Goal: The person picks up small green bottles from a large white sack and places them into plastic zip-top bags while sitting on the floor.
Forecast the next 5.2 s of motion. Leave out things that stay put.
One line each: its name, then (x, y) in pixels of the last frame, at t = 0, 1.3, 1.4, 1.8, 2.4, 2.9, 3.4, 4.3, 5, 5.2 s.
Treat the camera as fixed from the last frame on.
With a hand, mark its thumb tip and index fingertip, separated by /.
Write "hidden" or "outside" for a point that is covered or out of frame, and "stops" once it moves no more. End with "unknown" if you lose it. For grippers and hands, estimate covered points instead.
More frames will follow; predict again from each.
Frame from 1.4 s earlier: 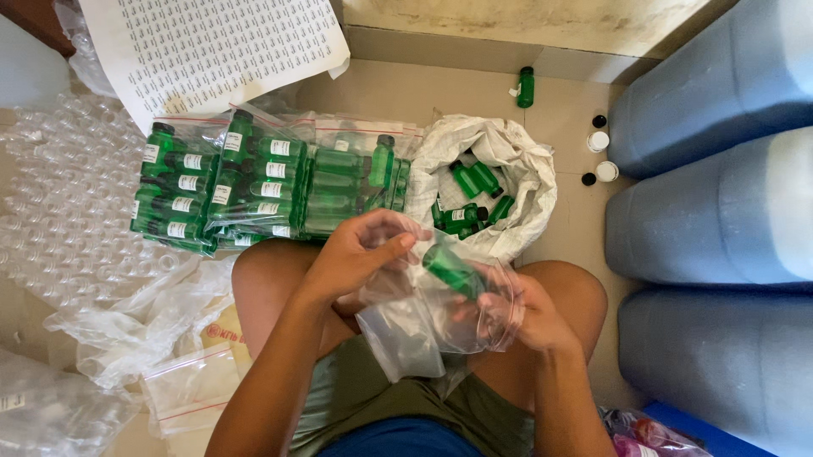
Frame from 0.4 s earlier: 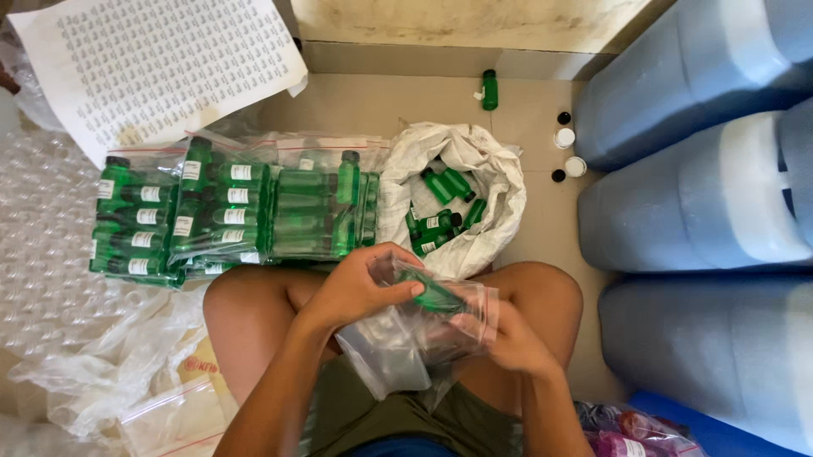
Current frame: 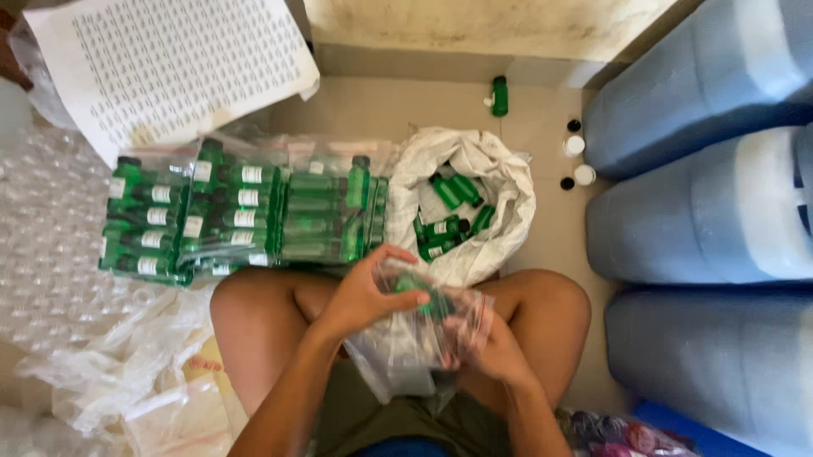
clear zip-top bag: (438, 315) (449, 299) (448, 299) (446, 298) (451, 302) (444, 301) (424, 309) (360, 310) (413, 270) (415, 266)
small green bottle: (426, 297) (428, 277) (432, 275) (425, 276) (426, 277) (410, 268) (375, 274) (300, 287) (354, 248) (356, 242)
small green bottle: (445, 192) (445, 192) (445, 192) (445, 192) (445, 192) (445, 192) (445, 192) (450, 196) (506, 263) (556, 265)
left hand: (427, 297)/(414, 268) (441, 295)/(428, 252) (436, 292)/(423, 255) (435, 288)/(422, 265) (434, 290)/(397, 289) (401, 274)/(379, 278) (368, 278)/(372, 266) (284, 294)/(296, 284) (339, 254)/(343, 249) (332, 253)/(334, 245)
right hand: (449, 323)/(439, 291) (452, 306)/(453, 288) (447, 302)/(449, 292) (441, 301)/(444, 284) (442, 302)/(445, 279) (447, 302)/(443, 272) (472, 342)/(442, 310) (448, 209)/(454, 183) (515, 280)/(531, 242) (563, 285)/(585, 248)

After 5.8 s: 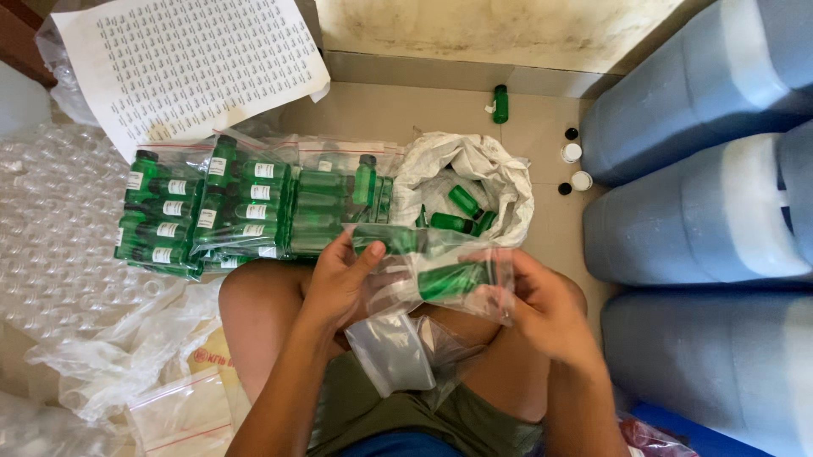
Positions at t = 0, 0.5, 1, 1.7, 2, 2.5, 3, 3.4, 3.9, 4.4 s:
clear zip-top bag: (429, 270) (433, 278) (433, 274) (438, 276) (438, 282) (432, 279) (422, 276) (425, 288) (419, 286) (429, 297)
small green bottle: (389, 239) (398, 241) (401, 245) (409, 244) (405, 247) (407, 246) (406, 247) (412, 262) (408, 256) (417, 264)
small green bottle: (455, 279) (433, 291) (418, 282) (414, 283) (419, 288) (405, 289) (400, 300) (394, 308) (397, 300) (404, 304)
left hand: (380, 244)/(380, 229) (373, 246)/(371, 230) (377, 248)/(376, 234) (389, 250)/(384, 236) (392, 250)/(386, 238) (400, 255)/(377, 238) (413, 260)/(408, 240) (405, 273)/(396, 259) (381, 250)/(372, 248) (395, 263)/(403, 253)
right hand: (483, 290)/(471, 253) (455, 306)/(451, 275) (433, 305)/(440, 272) (442, 282)/(455, 261) (447, 278)/(454, 261) (434, 278)/(436, 280) (415, 280)/(407, 280) (415, 298)/(414, 305) (406, 301)/(405, 295) (415, 316)/(407, 282)

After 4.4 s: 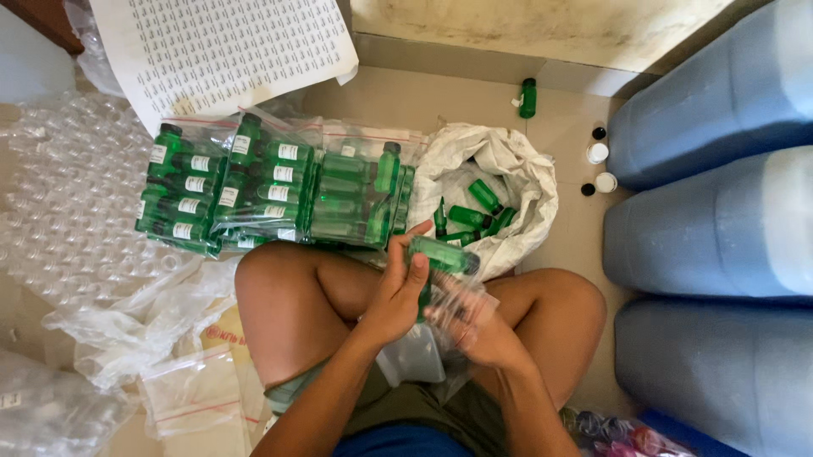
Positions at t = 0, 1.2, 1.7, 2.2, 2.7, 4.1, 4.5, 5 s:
clear zip-top bag: (451, 289) (466, 269) (459, 269) (468, 269) (466, 271) (472, 268) (473, 267) (465, 274)
small green bottle: (442, 255) (428, 235) (431, 237) (434, 238) (442, 234) (444, 230) (445, 230) (443, 237)
small green bottle: (424, 294) (454, 279) (434, 275) (447, 273) (432, 274) (436, 274) (436, 275) (427, 282)
left hand: (420, 253)/(427, 243) (393, 227)/(403, 238) (401, 226)/(405, 230) (404, 237)/(403, 234) (420, 243)/(413, 230) (404, 237)/(403, 229) (406, 240)/(405, 230) (419, 243)/(417, 234)
right hand: (434, 307)/(427, 273) (465, 292)/(468, 267) (456, 294)/(461, 279) (477, 279)/(471, 270) (446, 284)/(460, 260) (461, 278)/(463, 259) (464, 272)/(469, 259) (456, 272)/(449, 261)

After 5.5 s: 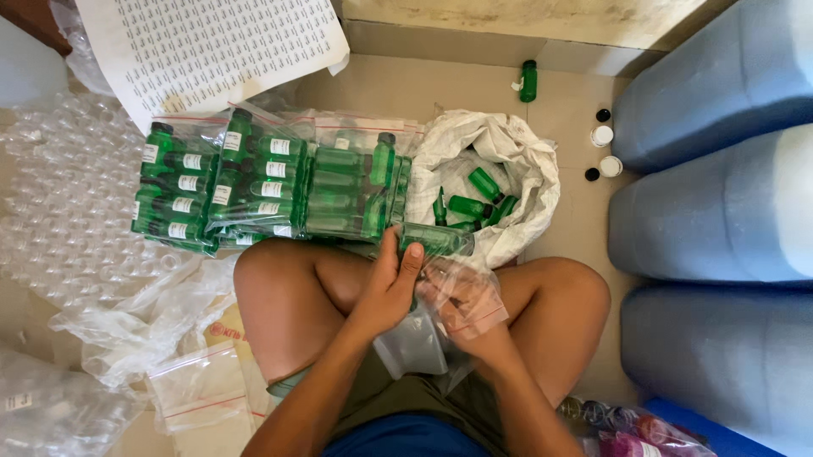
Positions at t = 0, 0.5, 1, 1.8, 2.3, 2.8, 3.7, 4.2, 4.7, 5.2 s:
clear zip-top bag: (448, 277) (416, 265) (422, 269) (388, 326) (388, 318) (405, 295) (456, 289) (472, 286) stops
small green bottle: (436, 240) (375, 227) (370, 243) (336, 291) (340, 279) (348, 274) (412, 250) (438, 246) (441, 246) (445, 244)
small green bottle: (414, 282) (369, 274) (370, 293) (334, 330) (336, 320) (363, 319) (395, 299) (412, 293) stops
small green bottle: (484, 184) (484, 184) (484, 184) (484, 184) (478, 178) (514, 225) (442, 307) (451, 313) (446, 300) (446, 293)
left hand: (418, 248)/(407, 226) (362, 237)/(356, 227) (354, 246)/(332, 241) (323, 295)/(336, 293) (330, 283)/(341, 275) (347, 279)/(372, 262) (407, 257)/(413, 246) (408, 245)/(413, 246) (409, 244)/(418, 239) (427, 240)/(434, 234)
right hand: (417, 286)/(415, 276) (516, 290)/(479, 288) (469, 281)/(475, 275) (456, 203)/(475, 196) (468, 191)/(483, 177) (519, 202)/(516, 221) (480, 303)/(458, 282) (495, 283)/(463, 274) (477, 291)/(473, 278) (469, 292)/(475, 274)

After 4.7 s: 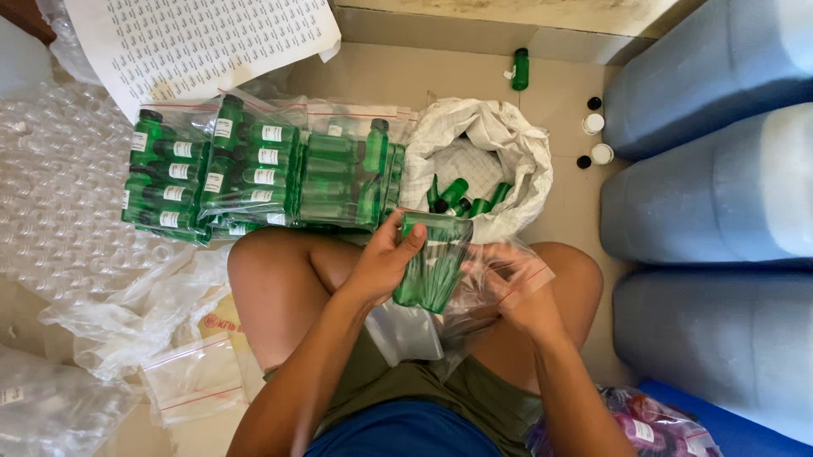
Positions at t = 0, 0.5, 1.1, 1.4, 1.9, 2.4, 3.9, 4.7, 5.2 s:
clear zip-top bag: (467, 267) (469, 261) (457, 262) (430, 301) (429, 306) (428, 304) (427, 284) (443, 258) (446, 264)
small green bottle: (436, 228) (440, 224) (427, 228) (388, 269) (438, 268) (455, 262) (443, 238) (447, 223) (444, 227)
small green bottle: (412, 274) (411, 270) (413, 273) (376, 311) (396, 290) (418, 262) (410, 243) (416, 234) (415, 237)
small green bottle: (442, 278) (442, 269) (442, 267) (402, 303) (413, 295) (421, 269) (414, 247) (424, 237) (426, 242)
small green labeled bottle: (479, 207) (479, 207) (479, 207) (479, 207) (479, 207) (479, 207) (479, 207) (483, 201) (548, 231)
left hand: (404, 227)/(413, 223) (422, 220)/(429, 215) (442, 248)/(424, 220) (404, 289)/(396, 261) (415, 247)/(421, 251) (413, 279)/(404, 284) (415, 280)/(395, 281) (442, 283)/(438, 274) (448, 259)/(443, 256)
right hand: (472, 271)/(468, 258) (464, 272)/(470, 254) (447, 261)/(447, 263) (471, 321)/(440, 301) (436, 296)/(435, 293) (439, 271)/(444, 303) (463, 253)/(477, 272) (473, 215)/(487, 198) (572, 235)/(528, 220)

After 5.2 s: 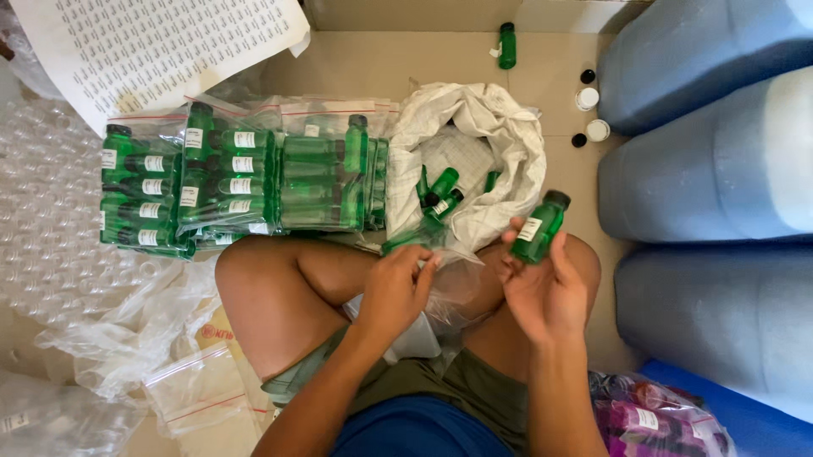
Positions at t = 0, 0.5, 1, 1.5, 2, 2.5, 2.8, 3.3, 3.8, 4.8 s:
small green bottle: (401, 241) (406, 242) (404, 237) (403, 236) (402, 230) (403, 223) (402, 225) stops
small green labeled bottle: (540, 227) (499, 201) (491, 171) (483, 146) (483, 146) (483, 146) hidden hidden hidden hidden
small green labeled bottle: hidden hidden hidden hidden hidden (439, 105) (472, 126) (511, 220) (458, 125) (485, 135)
small green labeled bottle: hidden hidden hidden hidden hidden hidden hidden (483, 152) (497, 165) (529, 194)
left hand: (437, 261)/(432, 259) (446, 295)/(442, 289) (444, 318)/(438, 318) (439, 310)/(432, 309) (440, 305)/(433, 304) (440, 294)/(433, 293) (431, 285)/(424, 288) (432, 253)/(427, 245) (440, 284)/(437, 274) (434, 251)/(424, 258)
right hand: (565, 231)/(519, 216) (491, 204)/(508, 187) (441, 194)/(428, 174) (437, 198)/(425, 162) (430, 143)/(429, 135) (424, 138)/(425, 108) (450, 156)/(451, 138) (517, 209)/(497, 199) (454, 145)/(460, 143) (548, 187)/(515, 181)

